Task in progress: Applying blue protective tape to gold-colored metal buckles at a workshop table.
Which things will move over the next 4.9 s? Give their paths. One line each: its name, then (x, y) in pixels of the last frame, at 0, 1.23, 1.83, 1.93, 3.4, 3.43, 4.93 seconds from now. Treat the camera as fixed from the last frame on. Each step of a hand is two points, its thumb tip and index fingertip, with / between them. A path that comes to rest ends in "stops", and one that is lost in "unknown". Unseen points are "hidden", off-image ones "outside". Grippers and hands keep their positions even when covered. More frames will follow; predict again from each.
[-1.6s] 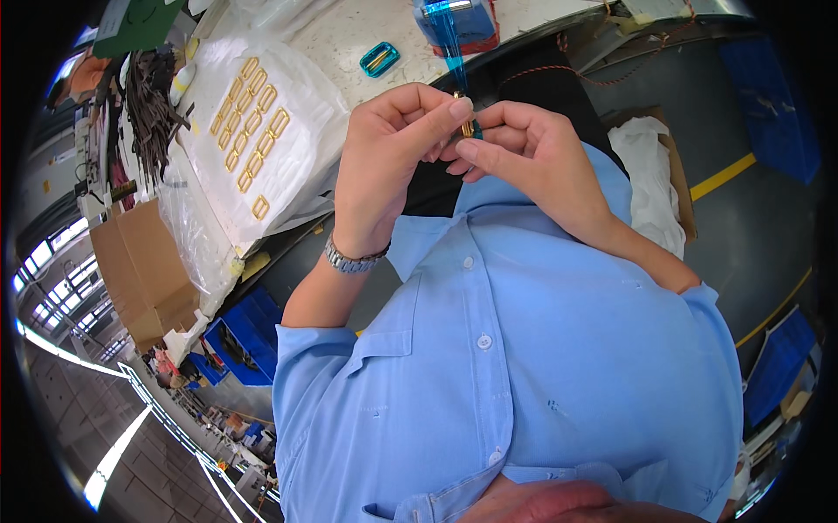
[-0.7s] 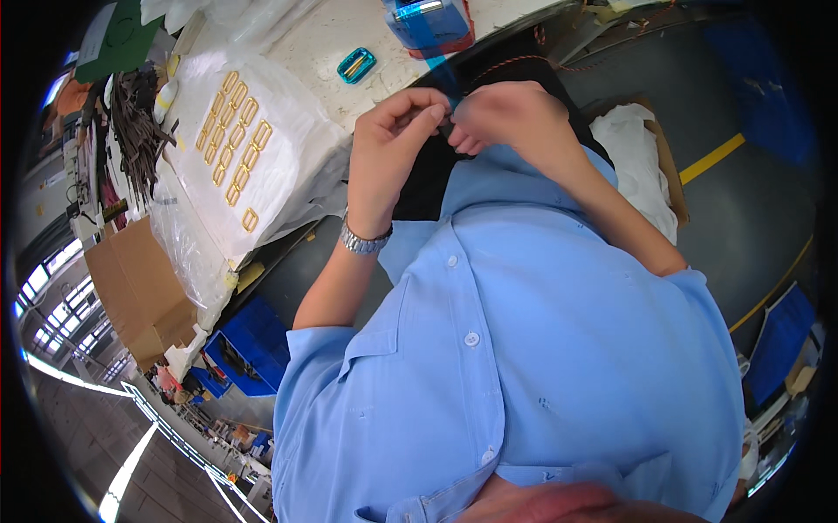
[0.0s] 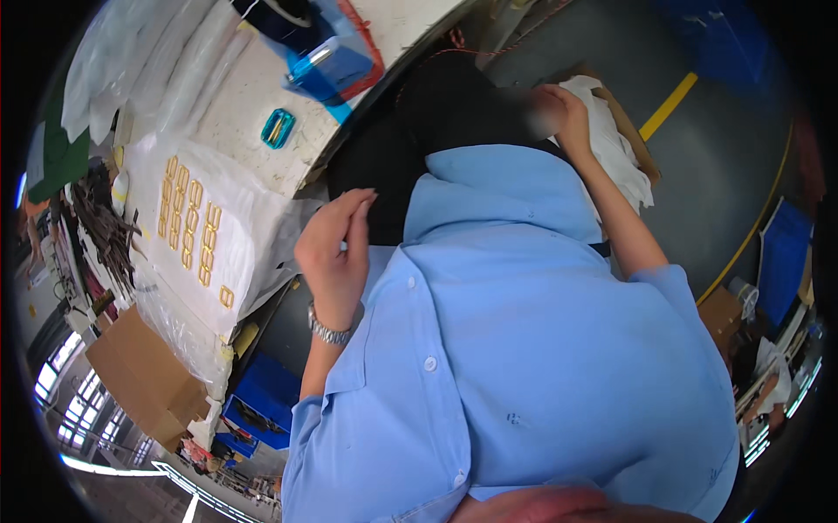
metal-framed stool: hidden (508, 175) (502, 165) (500, 165) (482, 162) (480, 168) (650, 122)
left hand: (359, 206)/(364, 194) outside outside outside outside outside outside
right hand: (544, 96)/(537, 87) (560, 120)/(558, 105) (492, 130)/(502, 122) (492, 129)/(507, 127) (505, 183)/(510, 195) (505, 184)/(510, 197) (564, 80)/(564, 65)

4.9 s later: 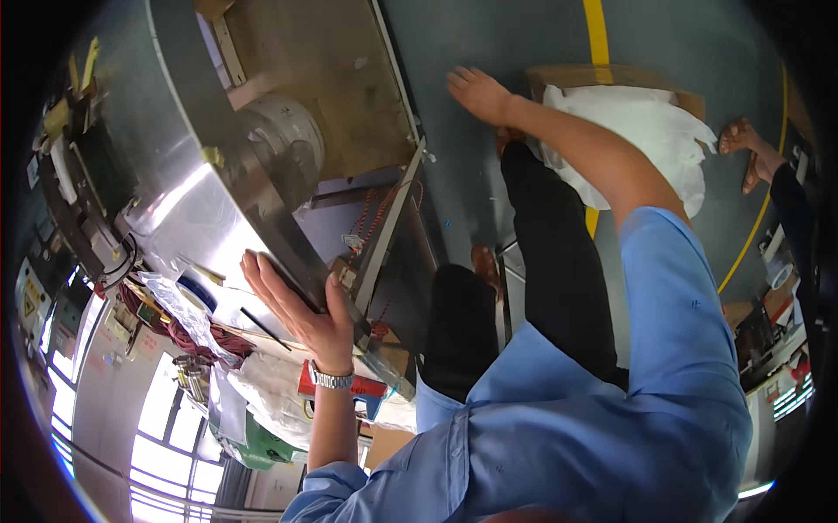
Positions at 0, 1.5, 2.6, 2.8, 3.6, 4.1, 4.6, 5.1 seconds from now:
gold metal buckle: hidden hidden (620, 147) hidden hidden hidden hidden (429, 137)
cardboard box with white paper: (626, 137) (626, 137) (642, 133) (635, 129) (577, 120) (534, 122) (490, 137) (490, 137)
metal-framed stool: (513, 288) (513, 288) (523, 311) (524, 313) (499, 278) (499, 277) (500, 276) (478, 253)
left hand: (323, 282)/(261, 263) (319, 340)/(273, 321) (440, 356)/(404, 356) (545, 326)/(537, 309) (517, 302)/(520, 297) (507, 293)/(508, 286) (531, 292)/(526, 279) (496, 273)/(494, 265)
right hand: (470, 100)/(453, 84) (416, 69)/(416, 66) (597, 147)/(597, 147) (587, 104)/(587, 100) (496, 86)/(507, 78) (449, 66)/(460, 51) (424, 77)/(428, 75) (424, 137)/(424, 136)

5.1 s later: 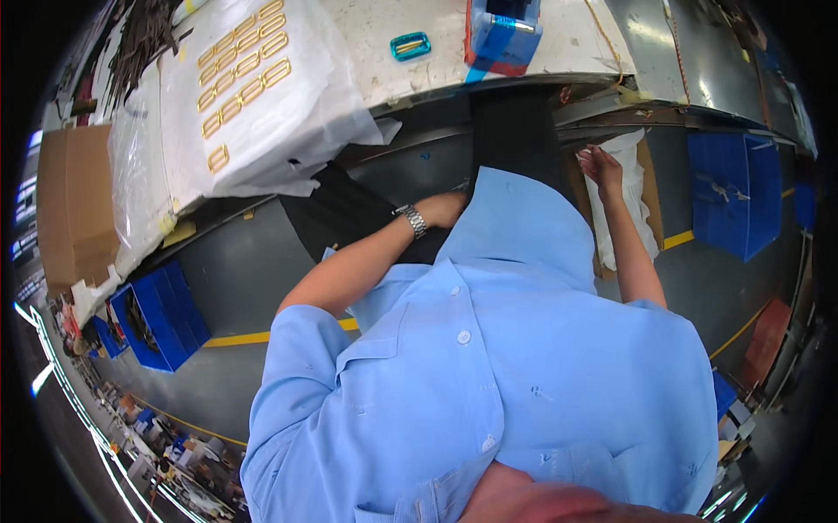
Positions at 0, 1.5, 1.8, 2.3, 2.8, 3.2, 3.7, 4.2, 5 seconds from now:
gold metal buckle: (588, 152) (465, 158) (461, 146) (472, 103) (478, 97) (477, 118) (452, 147) (444, 136) (479, 129)
strip of blue tape: (477, 72) (477, 72) (477, 72) (477, 72) (486, 74) (489, 80) (489, 110) (494, 105) (502, 112)
left hand: (463, 221)/(460, 217) (456, 148)/(459, 144) (455, 145)/(454, 139) (463, 99)/(461, 90) (472, 89)/(468, 87) (468, 110)/(467, 105) (442, 138)/(440, 131) (437, 129)/(434, 129) (476, 117)/(467, 122)
right hand: (593, 149)/(585, 147) (464, 146)/(460, 174) (466, 135)/(457, 168) (500, 107)/(487, 82) (504, 96)/(482, 77) (494, 86)/(476, 91) (491, 123)/(482, 121) (491, 124)/(488, 124) (496, 138)/(476, 137)

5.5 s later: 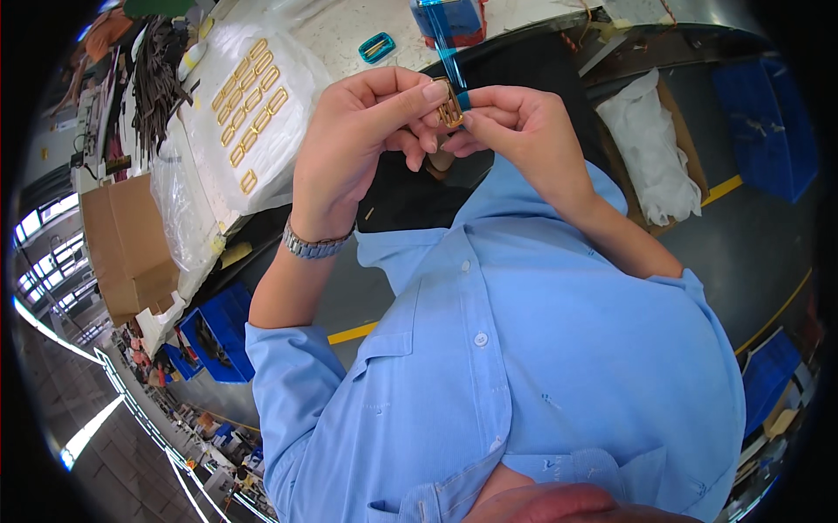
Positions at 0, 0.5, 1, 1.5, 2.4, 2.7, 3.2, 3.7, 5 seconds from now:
gold metal buckle: (448, 105) (449, 98) (454, 100) (459, 95) (457, 98) (451, 91) (448, 78) (450, 73) (447, 68)
strip of blue tape: (456, 78) (453, 68) (452, 67) (451, 62) (446, 54) (445, 49) (441, 40) stops
left hand: (437, 84)/(440, 96) (445, 78)/(439, 90) (448, 80)/(444, 92) (456, 84)/(450, 91) (446, 73)/(452, 83) (442, 67)/(447, 85) (447, 54)/(449, 78) (441, 58)/(455, 78) (443, 88)/(443, 81)
right hand: (467, 114)/(449, 109) (465, 116)/(444, 107) (461, 119)/(443, 107) (457, 109)/(445, 101) (464, 119)/(452, 103) (454, 108)/(449, 61) (446, 100)/(435, 58) (446, 96)/(440, 54) (448, 86)/(432, 51)

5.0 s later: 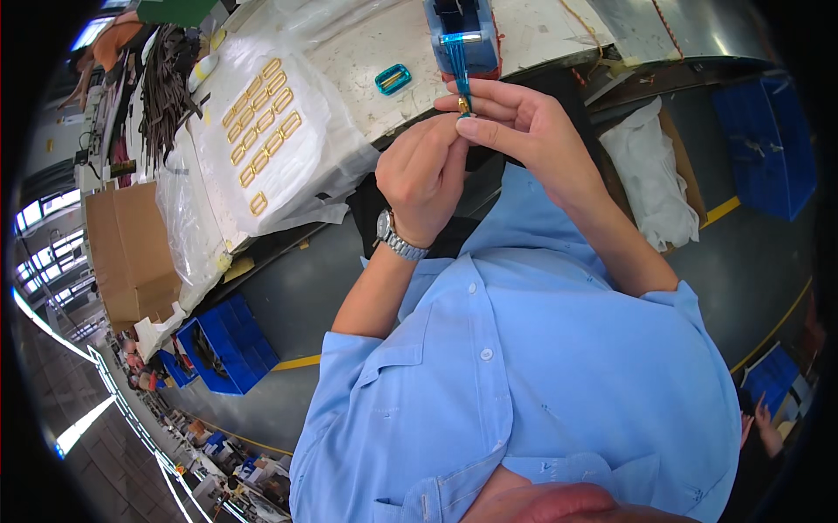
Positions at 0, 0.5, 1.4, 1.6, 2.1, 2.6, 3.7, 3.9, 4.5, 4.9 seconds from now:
gold metal buckle: (465, 107) (465, 93) (456, 78) (459, 83) (462, 98) (460, 88) (459, 79) (460, 80) (463, 83) (465, 85)
strip of blue tape: (461, 78) (460, 66) (458, 57) (462, 58) (461, 67) (461, 75) (458, 62) stops
left hand: (459, 126)/(460, 120) (455, 78)/(456, 86) (444, 64)/(436, 84) (443, 67)/(436, 89) (446, 80)/(433, 100) (457, 68)/(436, 85) (429, 68)/(420, 83) (465, 116)/(458, 102) (468, 107)/(466, 103) (460, 73)/(463, 80)
right hand: (467, 127)/(450, 87) (471, 89)/(449, 86) (446, 97)/(435, 92) (449, 101)/(436, 102) (451, 115)/(440, 87) (446, 106)/(440, 89) (448, 95)/(453, 85) (452, 86)/(446, 83) (467, 86)/(455, 96) (468, 84)/(454, 77)

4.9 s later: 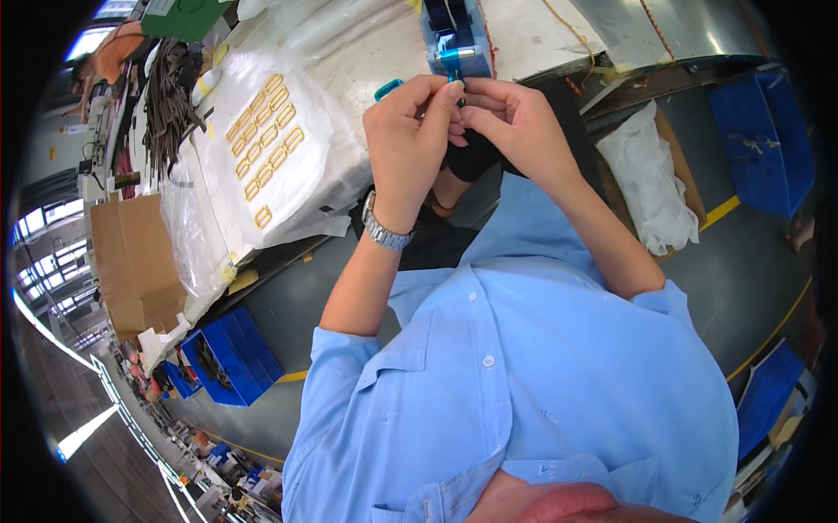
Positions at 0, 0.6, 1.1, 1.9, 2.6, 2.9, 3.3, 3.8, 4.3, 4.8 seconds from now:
gold metal buckle: (460, 99) (461, 164) (432, 205) (386, 85) stops
gold metal buckle: (292, 139) (292, 139) (292, 139) (292, 139) (295, 135) (296, 133) (289, 130) (382, 83) (432, 139) (460, 183)
strip of blue tape: (454, 75) (462, 153) (432, 205) (386, 85) stops
strip of blue tape: hidden hidden hidden hidden hidden hidden hidden (454, 39) (463, 149) (463, 149)
left hand: (455, 87)/(458, 94) (457, 154)/(458, 173) (428, 198)/(418, 187) (386, 93)/(379, 74) (321, 110)/(313, 99) (297, 141)/(293, 137) (287, 137)/(285, 131) (368, 85)/(375, 82) (430, 136)/(431, 141) (462, 184)/(460, 184)
right hand: (464, 98)/(450, 91) (465, 178)/(457, 179) (443, 191)/(446, 206) (483, 152)/(470, 156) (474, 167)/(462, 171) (540, 87)/(520, 89) (486, 34)/(486, 43) (447, 44)/(459, 46) (470, 192)/(464, 198) (474, 204)/(455, 194)

